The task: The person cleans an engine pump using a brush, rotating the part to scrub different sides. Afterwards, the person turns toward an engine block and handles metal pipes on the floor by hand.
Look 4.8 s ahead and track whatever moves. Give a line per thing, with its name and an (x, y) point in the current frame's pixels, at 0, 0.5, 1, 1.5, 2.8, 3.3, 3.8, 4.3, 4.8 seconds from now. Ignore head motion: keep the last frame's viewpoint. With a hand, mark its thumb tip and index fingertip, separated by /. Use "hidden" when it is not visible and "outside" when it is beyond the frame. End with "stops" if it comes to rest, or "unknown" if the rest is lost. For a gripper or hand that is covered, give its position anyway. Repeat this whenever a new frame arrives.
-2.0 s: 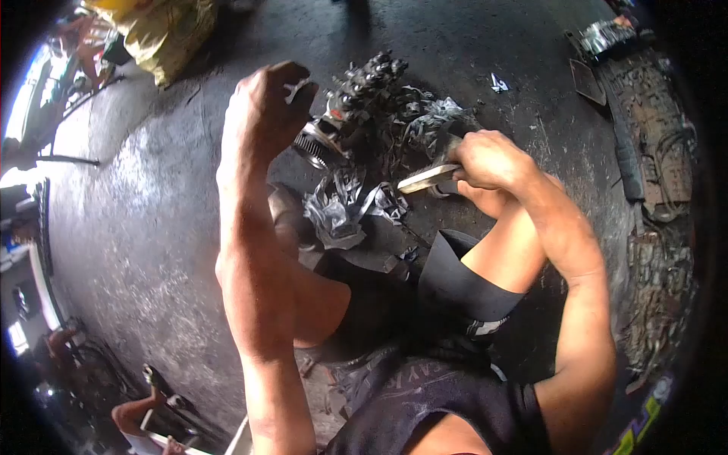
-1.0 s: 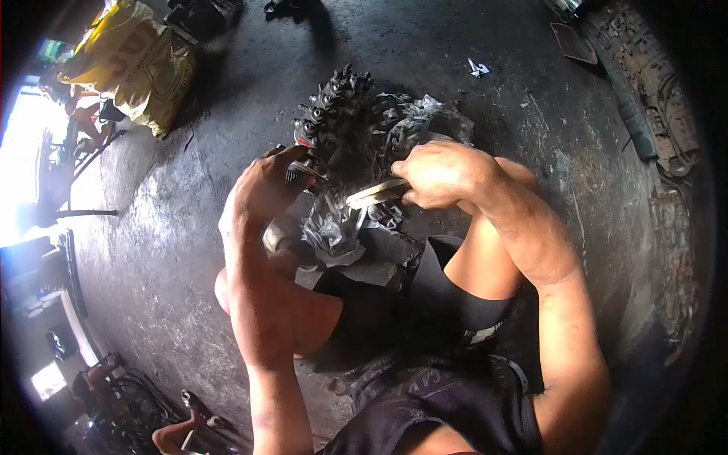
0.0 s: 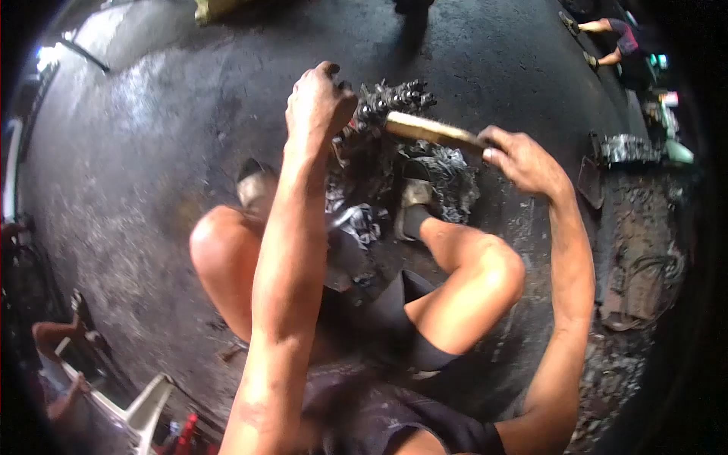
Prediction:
wooden-handled scrub brush: (438, 132) (371, 79) (348, 85) (343, 87) (367, 78) (352, 59) (337, 69) (328, 100) (328, 95)
metal engine pump with gear: (378, 116) (359, 130) (360, 130) (358, 127) (355, 128) (352, 128) (350, 125) stops
left hand: (345, 84)/(329, 67) (367, 116)/(353, 110) (368, 121)/(356, 113) (367, 118)/(354, 110) (365, 119)/(352, 110) (368, 118)/(353, 110) (365, 118)/(353, 112) (367, 121)/(355, 115) (366, 119)/(340, 125)
right hand: (487, 155)/(485, 146) (408, 84)/(389, 75) (385, 76)/(363, 72) (365, 80)/(359, 76) (382, 71)/(380, 67) (372, 55)/(365, 50) (355, 61)/(350, 57) (342, 93)/(340, 94) (338, 82)/(345, 79)

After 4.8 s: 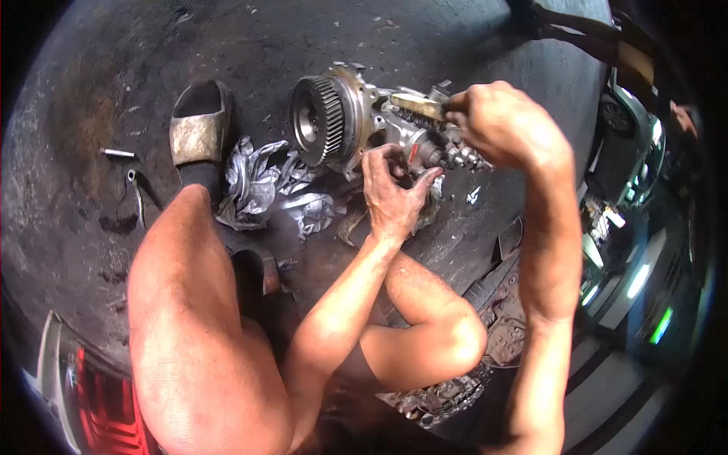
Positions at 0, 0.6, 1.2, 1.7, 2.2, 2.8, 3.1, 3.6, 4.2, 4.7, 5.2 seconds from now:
wooden-handled scrub brush: (423, 107) (404, 106) (575, 284) (565, 377) (566, 342) (553, 385) (555, 393) (556, 388) (550, 402) (559, 386) (556, 384)
metal engine pump with gear: (381, 125) (377, 121) (401, 127) (399, 133) stops
left hand: (437, 173)/(396, 148) (423, 170)/(388, 167) (450, 229)/(430, 216) (575, 397)/(593, 350) (564, 352)/(576, 314) (543, 402)/(572, 343) (544, 410)/(576, 353) (547, 396)/(557, 353) (544, 410)/(561, 371) (557, 392)/(571, 342) (549, 405)/(554, 371)
right hand: (461, 117)/(464, 110) (425, 148)/(429, 142) (549, 322)/(574, 289) (522, 396)/(543, 361) (533, 368)/(543, 345) (528, 405)/(540, 382) (528, 411)/(540, 391) (529, 410)/(542, 389) (525, 414)/(539, 393) (534, 410)/(542, 390) (526, 396)/(537, 376)

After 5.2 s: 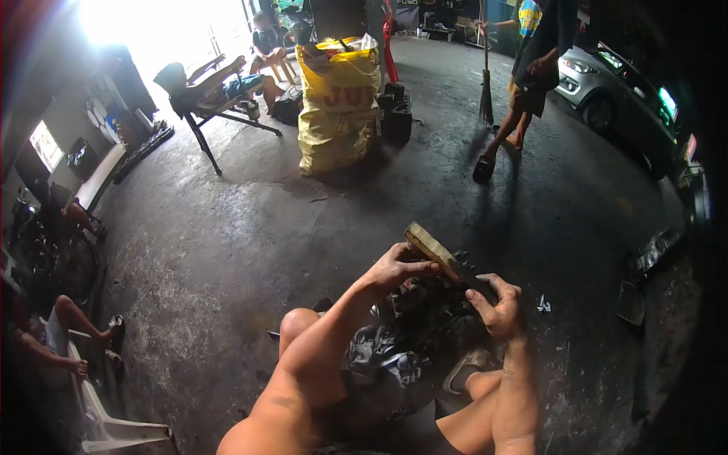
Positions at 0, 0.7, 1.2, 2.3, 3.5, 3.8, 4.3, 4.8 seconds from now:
wooden-handled scrub brush: (446, 259) (436, 268) (484, 278) (448, 266) (445, 264) (445, 263) (443, 253) (455, 263)
left hand: (438, 264)/(436, 259) (424, 279)/(424, 263) (454, 286)/(454, 276) (420, 259)/(418, 245) (411, 253)/(405, 245) (411, 251)/(406, 245) (412, 252)/(406, 244) (386, 233)/(380, 228)
right hand: (469, 292)/(475, 281) (467, 292)/(477, 277) (512, 306)/(522, 288) (472, 297)/(485, 280) (468, 291)/(479, 277) (469, 290)/(479, 277) (471, 285)/(482, 277) (472, 285)/(479, 279)

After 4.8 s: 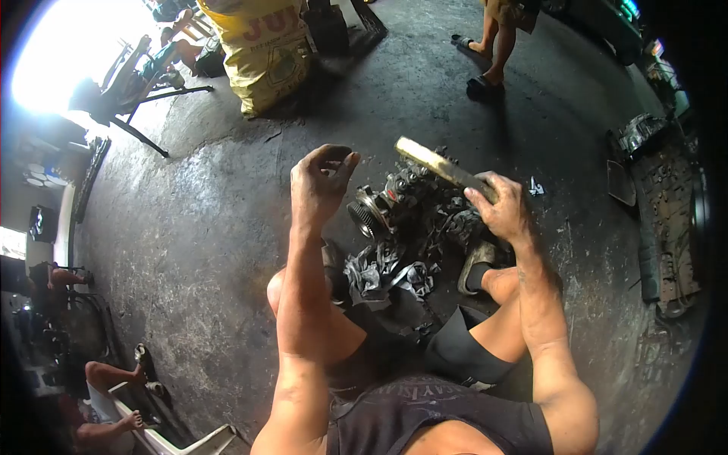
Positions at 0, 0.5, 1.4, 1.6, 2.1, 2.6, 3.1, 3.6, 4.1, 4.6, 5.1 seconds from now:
wooden-handled scrub brush: (444, 168) (437, 156) (396, 168) (395, 169) (385, 157) (388, 162) (411, 182) (402, 175) (405, 161) (414, 161) (423, 167)
left hand: (356, 155)/(347, 151) (345, 148)/(337, 147) (301, 155)/(290, 147) (306, 156)/(295, 148) (299, 160)/(291, 152) (286, 160)/(282, 155) (299, 160)/(294, 152) (313, 167)/(304, 159) (323, 166)/(311, 158) (323, 167)/(312, 155) (315, 170)/(310, 151)
right hand: (470, 189)/(476, 181) (467, 183)/(468, 162) (411, 178)/(413, 166) (407, 180)/(412, 170) (400, 177)/(399, 160) (404, 187)/(400, 168) (425, 202)/(424, 185) (418, 194)/(415, 181) (417, 178)/(419, 166) (426, 176)/(427, 162) (433, 182)/(436, 172)

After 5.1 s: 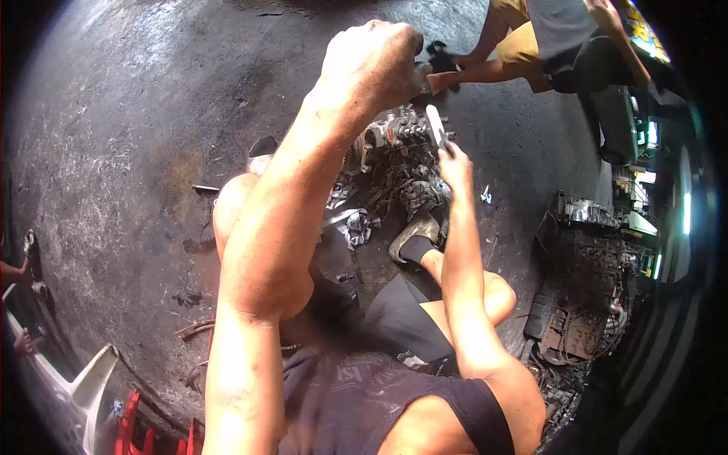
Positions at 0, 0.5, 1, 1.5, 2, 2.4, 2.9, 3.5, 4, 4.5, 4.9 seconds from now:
wooden-handled scrub brush: (438, 130) (427, 115) (446, 112) (464, 125) (442, 132) (442, 129) (443, 115) (457, 91) (431, 145) (424, 114) (419, 124)
left hand: (406, 73)/(410, 49) (407, 73)/(410, 50) (407, 73)/(418, 49) (422, 77)/(419, 53) (418, 70)/(413, 49) (427, 67)/(419, 44) (437, 79)/(424, 59) (443, 72)/(431, 56) (443, 90)/(431, 74) (438, 78)/(427, 59) (436, 66)/(424, 47)
right hand: (441, 149)/(446, 140) (429, 131)/(434, 124) (449, 130)/(452, 119) (466, 151)/(471, 137) (448, 151)/(449, 136) (443, 148)/(447, 135) (448, 130)/(450, 121) (465, 113)/(471, 98) (422, 165)/(430, 168) (425, 134)/(421, 148) (422, 138)/(415, 156)

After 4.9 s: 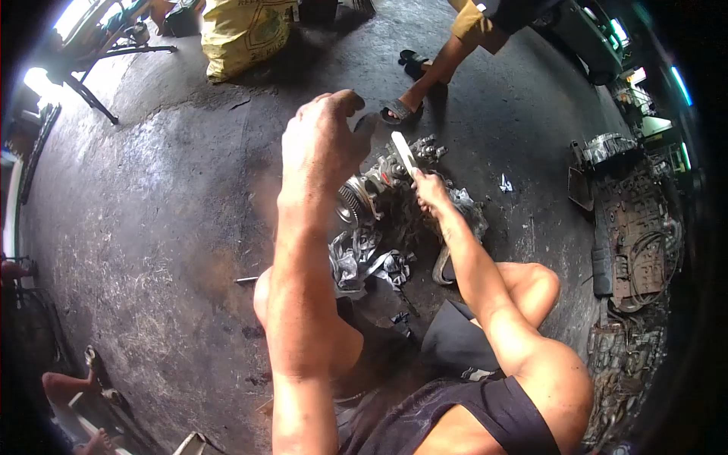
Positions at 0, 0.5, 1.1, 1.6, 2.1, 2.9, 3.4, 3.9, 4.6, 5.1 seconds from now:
wooden-handled scrub brush: (406, 156) (403, 156) (401, 184) (382, 195) (384, 185) (376, 193) (384, 185) (386, 173) (368, 168) (380, 171)
left hand: (373, 119)/(357, 105) (371, 126)/(359, 113) (357, 120)/(345, 104) (353, 115)/(336, 103) (359, 116)/(343, 103) (345, 108)/(328, 96) (349, 103)/(336, 91) (356, 106)/(345, 95) (359, 111)/(345, 99) (363, 114)/(351, 102)
right hand: (414, 168)/(415, 187) (403, 166)/(409, 180) (401, 211)/(407, 218) (386, 218)/(394, 220) (387, 206)/(395, 209) (382, 220)/(392, 225) (380, 205)/(390, 214) (382, 194)/(387, 205) (364, 173)/(367, 187) (381, 183)/(389, 191)

